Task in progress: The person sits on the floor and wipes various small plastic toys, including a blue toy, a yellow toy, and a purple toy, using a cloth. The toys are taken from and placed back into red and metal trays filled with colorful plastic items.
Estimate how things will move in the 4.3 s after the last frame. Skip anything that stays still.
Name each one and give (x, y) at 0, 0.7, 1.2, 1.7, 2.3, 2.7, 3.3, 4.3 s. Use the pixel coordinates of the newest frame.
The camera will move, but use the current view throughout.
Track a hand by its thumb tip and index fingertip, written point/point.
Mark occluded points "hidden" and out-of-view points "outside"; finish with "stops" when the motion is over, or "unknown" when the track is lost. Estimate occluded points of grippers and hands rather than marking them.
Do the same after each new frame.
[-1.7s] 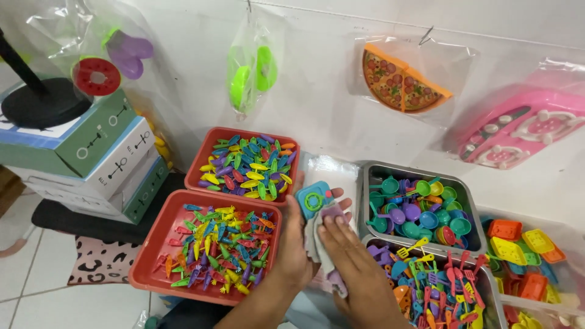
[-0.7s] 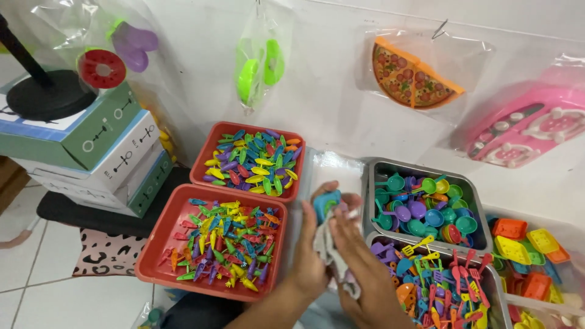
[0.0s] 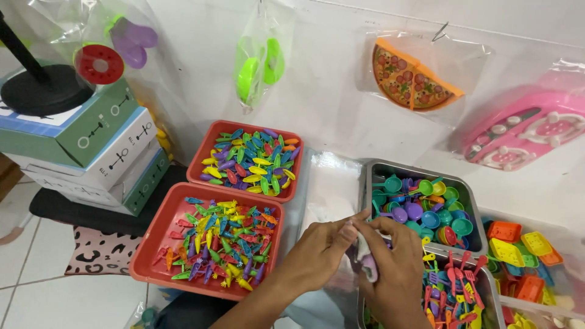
blue toy stove: (333, 224) (334, 237) (328, 220) (333, 231) (322, 216) (332, 213) (313, 215) (327, 222)
purple and grey cloth: (363, 253) (367, 242) (348, 256) (373, 239) (335, 253) (341, 250) (327, 268) (346, 252)
left hand: (354, 225)/(368, 219) (335, 207)/(359, 208) (316, 195)/(342, 190) (321, 202)/(347, 192) (304, 193)/(334, 188) (315, 201)/(351, 194) (290, 192)/(317, 181) (304, 217)/(339, 189)
right hand: (358, 265)/(358, 223) (365, 244)/(363, 221) (346, 264)/(345, 239) (364, 251)/(381, 222) (337, 281)/(331, 241) (347, 276)/(341, 236) (323, 278)/(322, 252) (337, 270)/(342, 236)

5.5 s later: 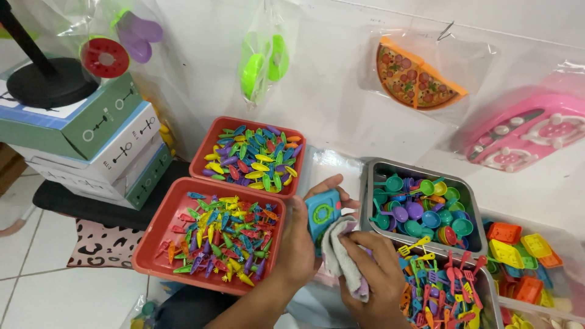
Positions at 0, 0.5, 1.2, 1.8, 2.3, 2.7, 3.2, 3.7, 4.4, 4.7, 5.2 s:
blue toy stove: (324, 216) (361, 246) (336, 210) (335, 214) (334, 217) (319, 217) (327, 225) (337, 234) (318, 211) (322, 216) (327, 224)
purple and grey cloth: (344, 256) (383, 243) (342, 252) (349, 250) (345, 252) (329, 275) (355, 250) (365, 243) (329, 264) (360, 247) (349, 246)
left hand: (290, 197)/(339, 177) (318, 214)/(354, 197) (314, 202)/(349, 189) (329, 210)/(364, 200) (310, 198)/(351, 189) (288, 192)/(333, 178) (312, 205)/(343, 186) (329, 200)/(365, 200) (281, 206)/(331, 185) (333, 237)/(362, 206) (300, 198)/(340, 183)
right hand: (339, 273)/(339, 240) (381, 235)/(375, 227) (336, 269)/(336, 237) (342, 264)/(345, 234) (343, 262)/(342, 235) (321, 284)/(322, 259) (348, 259)/(350, 233) (358, 259)/(362, 226) (327, 276)/(323, 248) (354, 260)/(360, 234) (345, 261)/(348, 229)

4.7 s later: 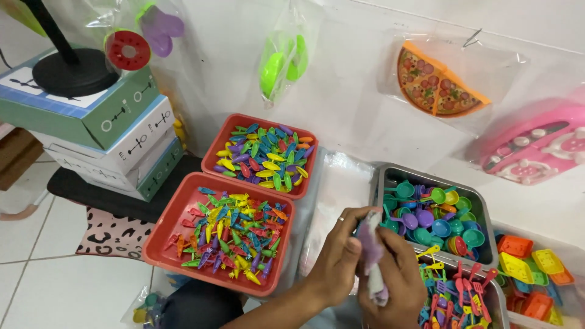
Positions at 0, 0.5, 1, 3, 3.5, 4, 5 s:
blue toy stove: (335, 219) (337, 227) (347, 218) (245, 218) (92, 308) (109, 321) (343, 205)
purple and grey cloth: (371, 253) (360, 251) (354, 263) (382, 231) (377, 249) (373, 266) outside
left hand: (351, 240)/(378, 211) (316, 199)/(355, 187) (330, 201)/(365, 197) (226, 224)/(226, 205) (75, 324)/(69, 312) outside/(91, 320) outside/(423, 320)
right hand: (365, 266)/(372, 240) (354, 266)/(360, 234) (347, 275)/(349, 243) (395, 236)/(393, 220) unknown

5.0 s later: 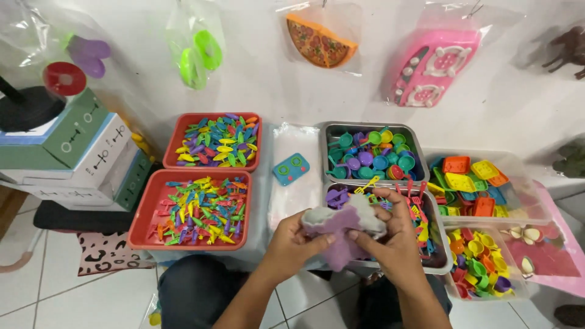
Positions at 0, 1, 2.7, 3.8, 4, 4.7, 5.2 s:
purple and grey cloth: (341, 230) (280, 304) (268, 203) (269, 162) (271, 185) (274, 189) (278, 192)
small yellow toy pot: hidden hidden (522, 230) (308, 165) (297, 183) (288, 182) (286, 180)
left hand: (328, 246)/(332, 223) (282, 301)/(280, 292) (255, 201)/(251, 184) (258, 171)/(269, 151) (271, 179)/(270, 154) (272, 186)/(273, 159) (280, 183)/(286, 173)
right hand: (354, 239)/(375, 192) (307, 282)/(303, 247) (515, 229)/(527, 221) (302, 178)/(302, 154) (300, 194)/(294, 172) (285, 196)/(282, 174) (287, 194)/(284, 176)

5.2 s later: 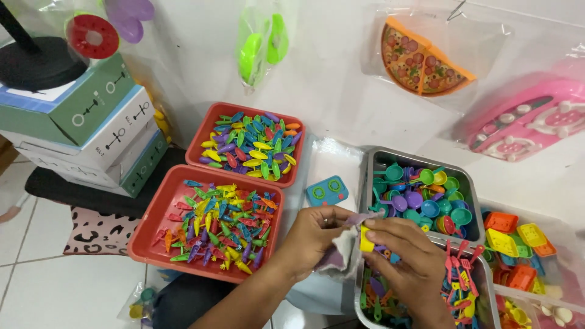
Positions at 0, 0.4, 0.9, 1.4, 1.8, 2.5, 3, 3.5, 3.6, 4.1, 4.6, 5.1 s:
purple and grey cloth: (346, 245) (348, 232) (358, 232) (358, 230) (351, 247) (356, 225) (342, 230) (346, 217) (344, 212) (356, 232) (358, 223) (344, 249)
small yellow toy pot: (367, 239) (370, 230) (373, 232) (376, 233) (365, 236) (379, 220) (363, 222) (373, 209) (375, 210) (362, 233) (356, 235) (351, 236)
left hand: (350, 235)/(360, 224) (352, 227)/(354, 216) (354, 230)/(355, 210) (355, 235)/(358, 214) (352, 239)/(357, 222) (341, 212)/(355, 205) (345, 219)/(348, 196) (335, 210)/(355, 200) (330, 214)/(345, 210) (340, 218)/(355, 210) (346, 220)/(362, 216) (341, 210)/(340, 243)
right hand: (362, 257)/(368, 236) (364, 247)/(366, 222) (369, 240)/(370, 219) (371, 253)/(376, 221) (362, 255)/(369, 225) (375, 240)/(392, 229) (360, 241)/(368, 207) (367, 224)/(385, 196) (365, 229)/(382, 200) (351, 254)/(360, 219) (351, 249)/(363, 218) (349, 256)/(358, 216)

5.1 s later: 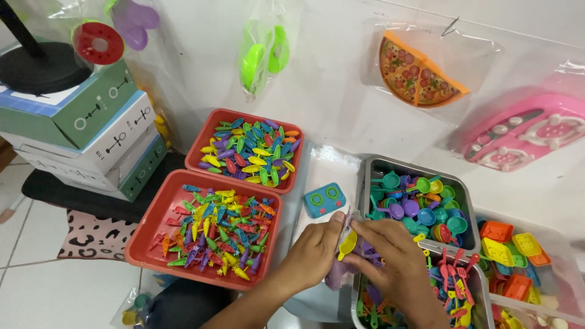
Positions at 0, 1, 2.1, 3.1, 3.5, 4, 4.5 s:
purple and grey cloth: (341, 256) (351, 218) (313, 190) (319, 198) (347, 217) (340, 204) (353, 221)
small yellow toy pot: (347, 243) (366, 221) (329, 233) (329, 233) hidden hidden hidden
small teal toy saucepan: hidden hidden hidden (370, 213) (362, 213) (358, 224) (355, 222)
left hand: (338, 218)/(337, 250) (339, 218)/(339, 239) (305, 188)/(309, 183) (315, 195)/(322, 204) (320, 223)/(340, 218) (338, 215)/(343, 205) (341, 236)/(353, 222)
right hand: (345, 263)/(354, 224) (364, 235)/(374, 211) (444, 193)/(463, 226) (390, 209)/(396, 200) (370, 230)/(371, 218) unknown

